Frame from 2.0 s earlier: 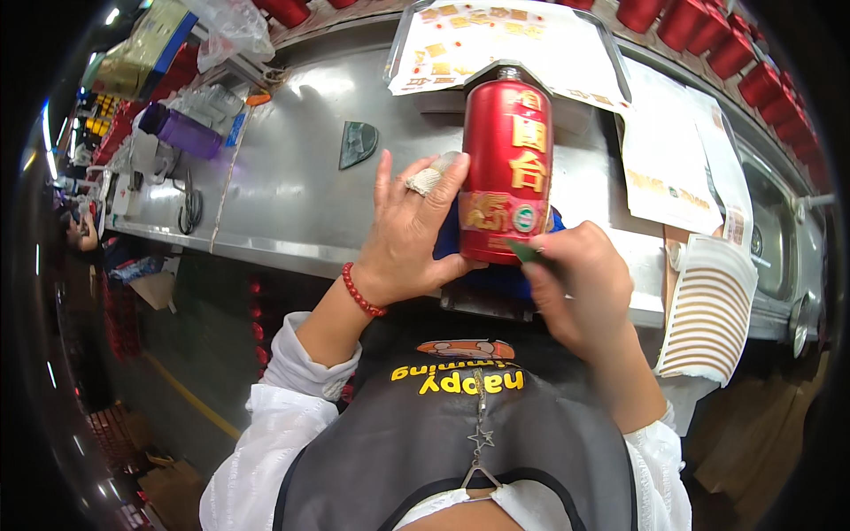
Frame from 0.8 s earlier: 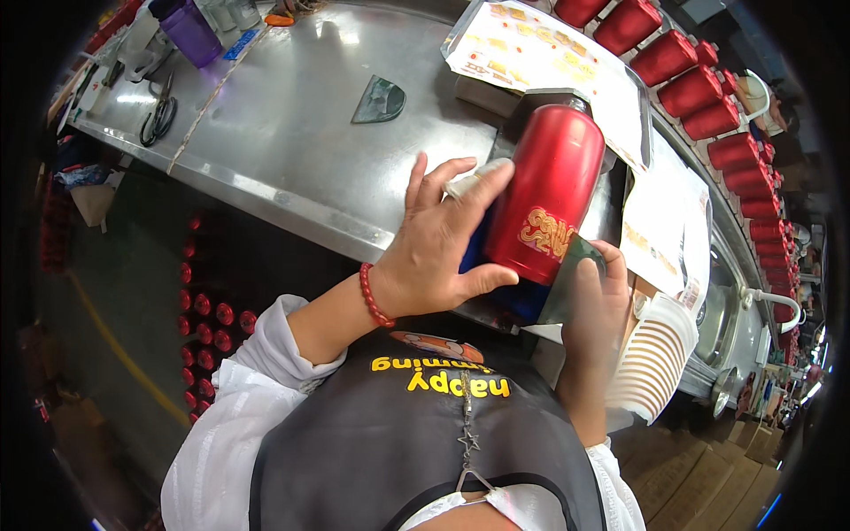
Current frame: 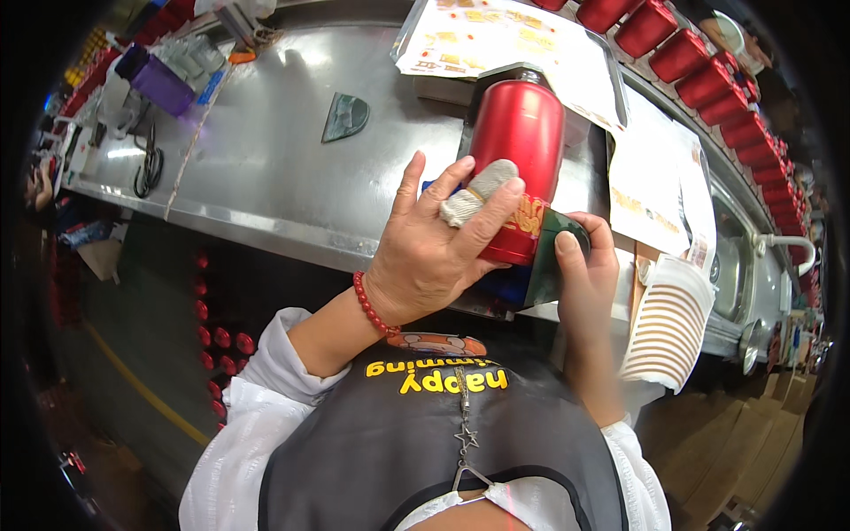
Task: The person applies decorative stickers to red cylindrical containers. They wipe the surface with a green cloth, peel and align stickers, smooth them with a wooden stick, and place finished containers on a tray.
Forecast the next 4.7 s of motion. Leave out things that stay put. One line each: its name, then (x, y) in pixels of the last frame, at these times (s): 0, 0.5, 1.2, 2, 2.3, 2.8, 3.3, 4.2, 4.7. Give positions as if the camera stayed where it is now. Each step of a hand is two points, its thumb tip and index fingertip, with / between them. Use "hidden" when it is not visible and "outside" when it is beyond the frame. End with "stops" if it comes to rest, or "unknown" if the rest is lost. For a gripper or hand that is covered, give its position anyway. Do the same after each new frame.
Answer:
dark green scraper: (552, 255) (555, 237) (564, 239) (559, 236) (553, 258) (546, 257) (543, 257) (557, 266) (579, 249)
left hand: (503, 261)/(517, 185) (479, 264)/(464, 169) (494, 264)/(484, 165) (481, 260)/(500, 192) (480, 255)/(526, 208) (485, 248)/(521, 228) (494, 258)/(535, 214) (521, 215)/(543, 198) (513, 275)/(542, 232)
right hand: (560, 233)/(563, 218) (541, 255)/(530, 218) (555, 255)/(549, 216) (569, 214)/(570, 206) (559, 235)/(558, 220) (552, 238)/(550, 221) (548, 237)/(544, 223) (563, 249)/(563, 226) (587, 235)/(588, 212)

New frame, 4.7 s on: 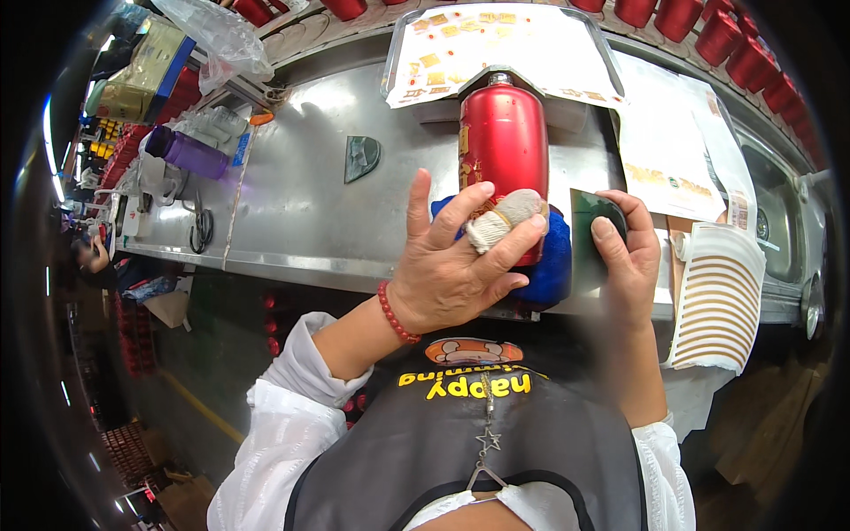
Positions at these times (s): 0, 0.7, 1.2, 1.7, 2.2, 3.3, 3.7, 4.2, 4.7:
dark green scraper: (592, 236) (567, 211) (585, 202) (581, 218) (574, 222) (520, 217) (570, 227) (566, 233) (578, 234)
left hand: (526, 275)/(542, 226) (501, 263)/(450, 172) (508, 264)/(454, 169) (514, 261)/(459, 160) (511, 259)/(458, 159) (524, 259)/(470, 159) (516, 263)/(481, 178) (476, 283)/(496, 246) (525, 274)/(554, 220)
right hand: (595, 220)/(595, 196) (560, 207)/(576, 183) (559, 209)/(554, 174) (558, 230)/(555, 191) (573, 204)/(576, 202) (519, 190)/(515, 151) (580, 203)/(575, 183) (574, 214)/(571, 198) (588, 214)/(583, 200)

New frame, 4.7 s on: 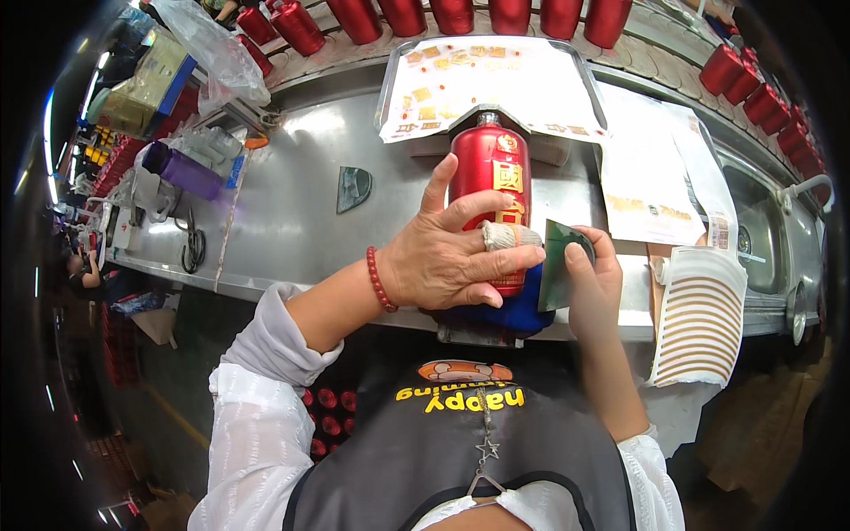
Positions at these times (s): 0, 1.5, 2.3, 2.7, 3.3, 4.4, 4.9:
red bottle with gold decals: (493, 196) (479, 206) (478, 200) (492, 205) stops
dark green scraper: (560, 263) (599, 276) hidden hidden hidden hidden hidden
left hand: (509, 303)/(536, 252) (478, 286)/(432, 204) (467, 279)/(425, 205) (494, 290)/(447, 200) (473, 292)/(461, 287) (487, 274)/(449, 239) (482, 272)/(447, 238)
right hand: (570, 244)/(566, 230) (603, 269)/(605, 245) (694, 246)/(695, 245) (693, 271)/(698, 272) (518, 297)/(530, 288) (527, 280)/(542, 279) (525, 279)/(539, 277)

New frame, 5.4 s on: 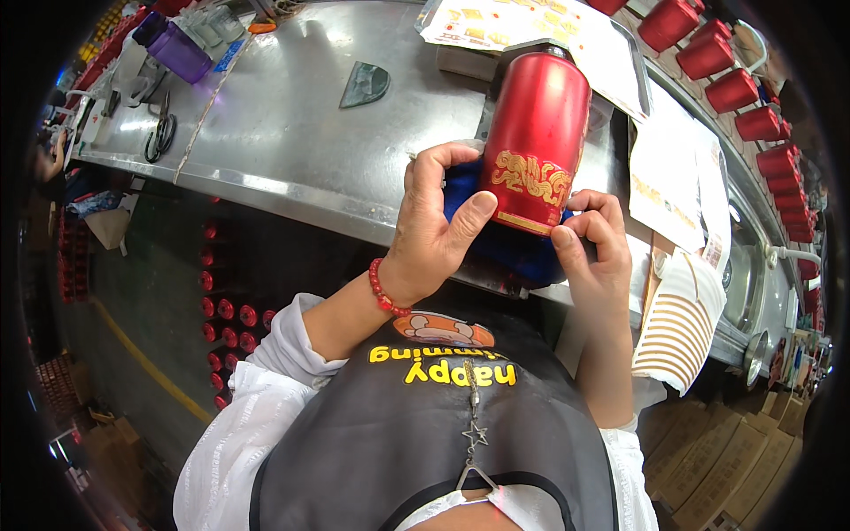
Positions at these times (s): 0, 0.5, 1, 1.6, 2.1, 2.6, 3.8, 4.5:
red bottle with gold decals: (537, 141) (533, 141) (534, 142) (535, 140) (534, 138) (530, 134) (525, 133) (522, 132)
dark green scraper: hidden hidden hidden (596, 250) (612, 262) (602, 256) (597, 249) (596, 248)
thin gold sticker strip: (526, 223) (536, 229) (536, 229) (546, 233) (546, 236) (546, 234) (535, 232) (532, 230)
left hand: (498, 202)/(469, 154) (481, 243)/(507, 244) (484, 249)/(489, 256) (485, 251)/(493, 264) (479, 238)/(501, 251) (490, 242)/(520, 249) (471, 241)/(490, 254) (468, 238)/(488, 250)
right hand: (551, 229)/(563, 235) (548, 232)/(560, 236) (556, 231)/(554, 243) (563, 246)/(570, 250) (582, 257)/(586, 265) (573, 250)/(578, 254) (567, 244)/(574, 253) (567, 243)/(574, 251)

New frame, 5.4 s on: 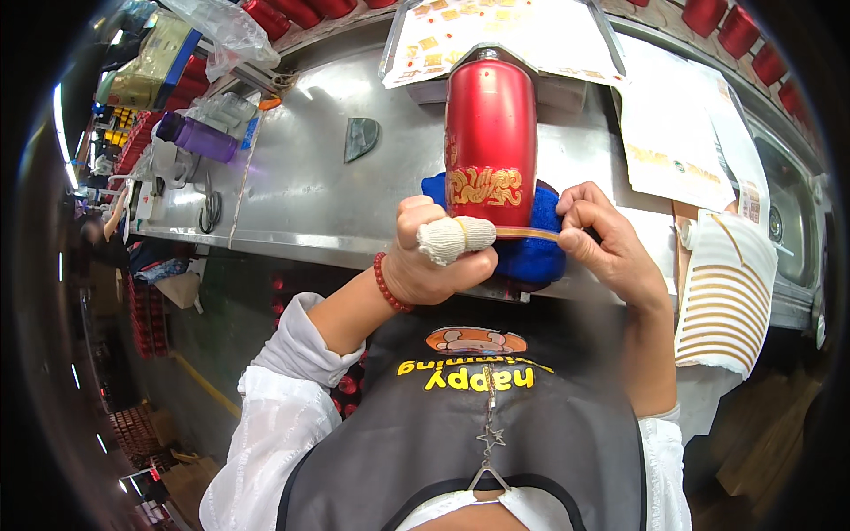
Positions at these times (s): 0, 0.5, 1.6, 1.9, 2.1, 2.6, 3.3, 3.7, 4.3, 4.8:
dark green scraper: (592, 236) (617, 249) (618, 241) (616, 240) (615, 241) (610, 240) (600, 238) (591, 235) (586, 233) (582, 229)
thin gold sticker strip: (523, 232) (513, 233) (520, 231) (530, 232) (560, 235) (529, 232) (531, 232) (528, 231) (531, 230) (520, 230)
left hand: (469, 254)/(482, 262) (478, 253)/(452, 188) (482, 220)/(453, 148) (468, 257)/(492, 253) (500, 252)/(528, 235) (478, 258)/(493, 258) (475, 247)/(489, 263) (478, 250)/(492, 264) (485, 249)/(501, 259) (515, 245)/(555, 237)
right hand: (556, 237)/(573, 243) (573, 262)/(596, 260) (586, 243)/(605, 249) (581, 238)/(602, 244) (580, 239)/(601, 246) (574, 240)/(594, 245) (562, 239)/(580, 241) (553, 236)/(574, 239) (548, 235)/(566, 234) (547, 224)/(564, 225)

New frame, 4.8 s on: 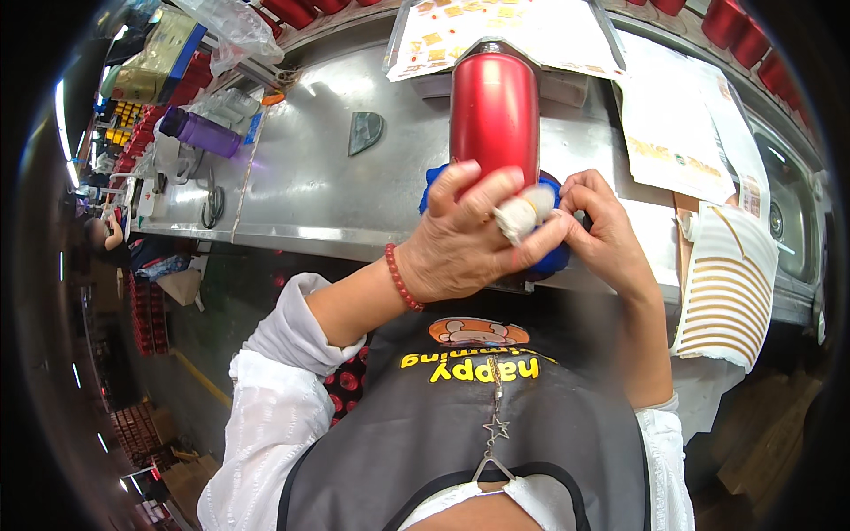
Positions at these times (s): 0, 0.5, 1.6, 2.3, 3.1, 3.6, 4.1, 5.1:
dark green scraper: (584, 220) hidden (557, 240) (557, 240) (557, 240) (557, 239) (557, 239) (539, 228)
thin gold sticker strip: (523, 221) (511, 220) (520, 222) (515, 222) (510, 222) (504, 222) (485, 219) (497, 218)
left hand: (518, 236)/(558, 227) (499, 213)/(464, 141) (511, 214)/(461, 125) (489, 199)/(449, 125) (501, 221)/(446, 131) (485, 206)/(441, 135) (514, 210)/(462, 114) (503, 218)/(494, 149)
right hand: (550, 216)/(566, 217) (546, 252)/(544, 214) (538, 266)/(527, 219) unknown

